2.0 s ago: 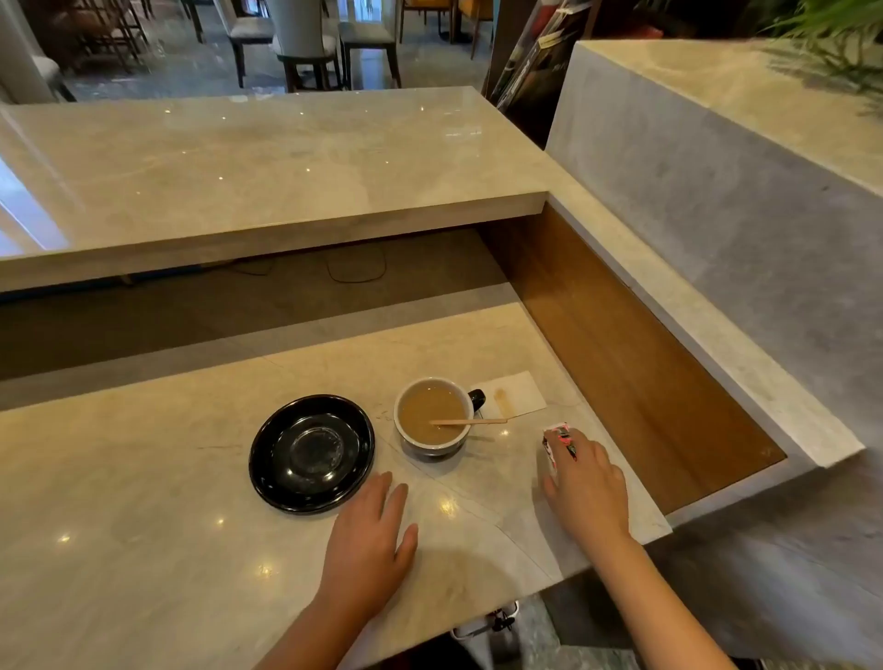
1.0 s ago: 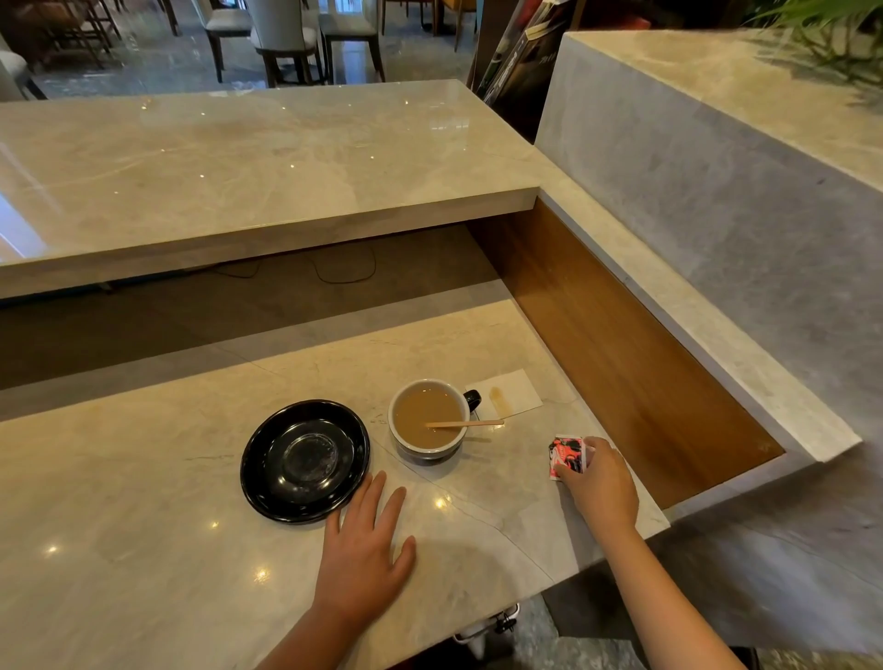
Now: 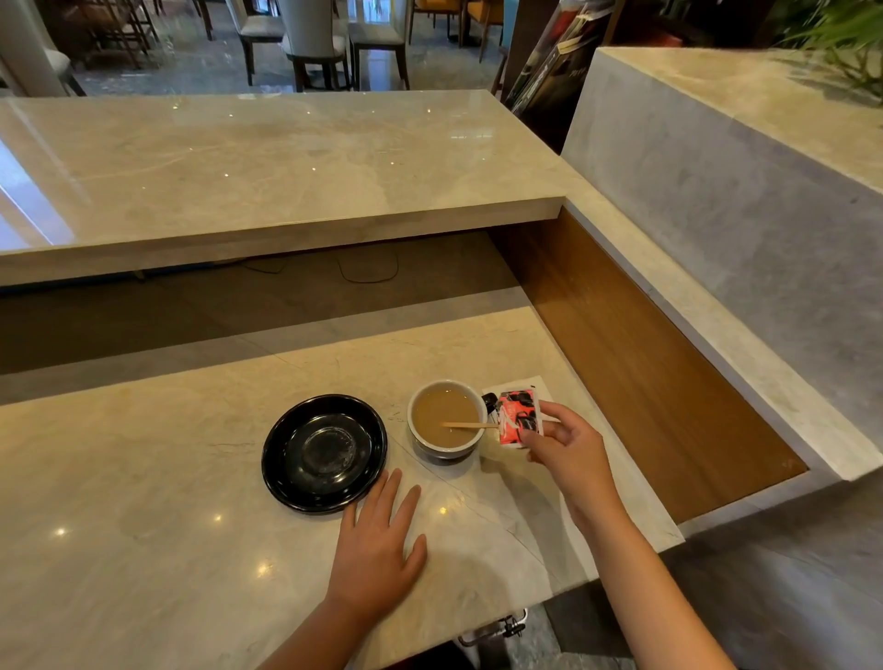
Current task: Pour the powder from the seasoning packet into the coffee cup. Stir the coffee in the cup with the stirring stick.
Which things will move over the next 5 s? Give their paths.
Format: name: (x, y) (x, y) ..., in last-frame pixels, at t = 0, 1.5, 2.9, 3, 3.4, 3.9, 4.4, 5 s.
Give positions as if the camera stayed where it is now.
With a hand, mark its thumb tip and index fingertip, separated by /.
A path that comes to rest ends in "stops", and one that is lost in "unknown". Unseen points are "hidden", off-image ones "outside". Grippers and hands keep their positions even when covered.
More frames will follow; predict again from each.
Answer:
red and black seasoning packet: (519, 416) (478, 392) (586, 450) stops
wooden stirring stick: (476, 426) (476, 426) (476, 426) (476, 426) (482, 427) (462, 409) (463, 384) (469, 415)
right hand: (522, 432)/(526, 402) (503, 393)/(492, 379) (578, 448)/(588, 426) (552, 446)/(557, 409) (518, 444)/(503, 416) (476, 405)/(469, 398) (483, 371)/(470, 372) (496, 403)/(485, 401)

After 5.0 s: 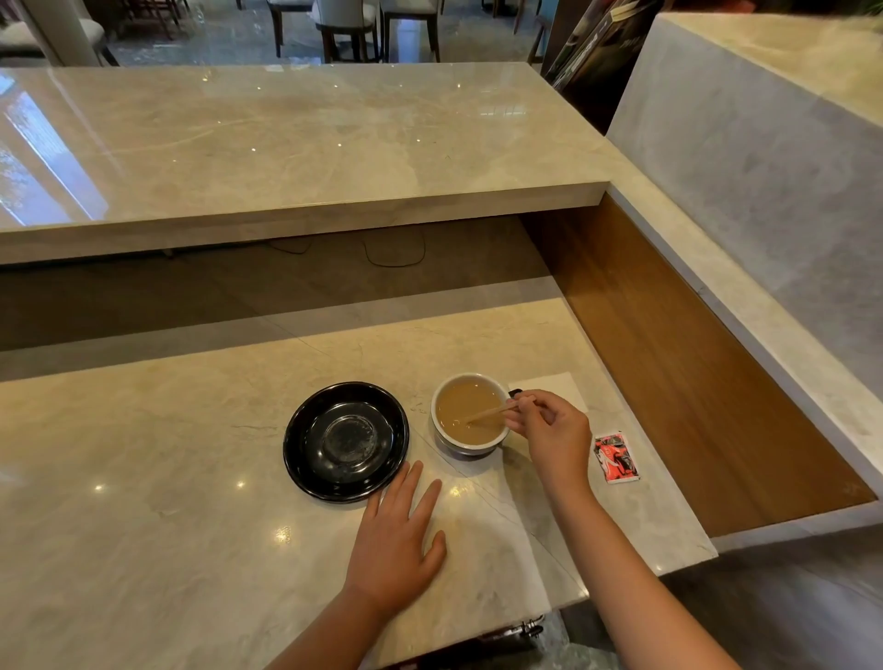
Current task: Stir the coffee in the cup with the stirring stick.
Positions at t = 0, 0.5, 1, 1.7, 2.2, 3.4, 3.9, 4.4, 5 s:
wooden stirring stick: (494, 410) (510, 389) (497, 413) (510, 388) (497, 412) (495, 415) (515, 390) (521, 420) (554, 415)
right hand: (525, 401)/(513, 399) (532, 384)/(518, 384) (524, 400)/(511, 399) (530, 379)/(519, 382) (527, 402)/(512, 401) (524, 408)/(511, 406) (540, 386)/(528, 385) (540, 415)/(525, 414) (611, 407)/(598, 402)

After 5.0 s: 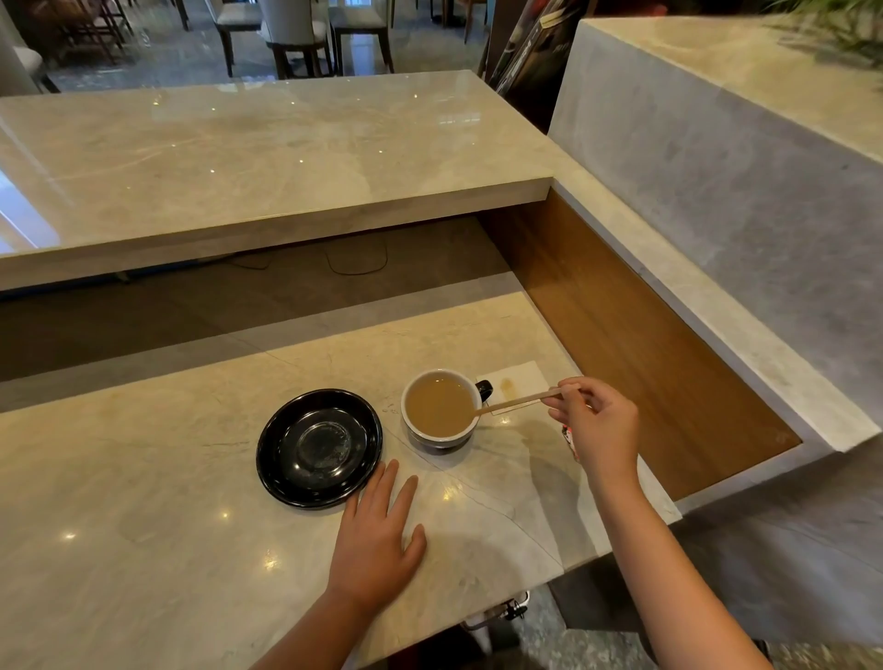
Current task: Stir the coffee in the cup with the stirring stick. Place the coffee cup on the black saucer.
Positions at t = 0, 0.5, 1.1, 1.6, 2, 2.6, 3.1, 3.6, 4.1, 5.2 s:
wooden stirring stick: (519, 401) (542, 383) (521, 407) (522, 414) stops
black coffee cup with white rim: (441, 409) (441, 409) (441, 409) (441, 409) (441, 409) (441, 409) (437, 410) (398, 406) (317, 420) (307, 433)
left hand: (419, 526)/(411, 481) (420, 525)/(410, 478) (421, 525)/(410, 476) (420, 524)/(410, 476) (420, 525)/(410, 477) (422, 523)/(412, 477) (409, 542)/(403, 488) stops
right hand: (569, 386)/(556, 383) (562, 383)/(555, 374) (548, 443)/(539, 432) (552, 467)/(540, 457) (544, 469)/(542, 462) (431, 448)/(413, 366) (434, 455)/(414, 377) (388, 449)/(375, 368) (312, 465)/(292, 385) (304, 476)/(280, 396)

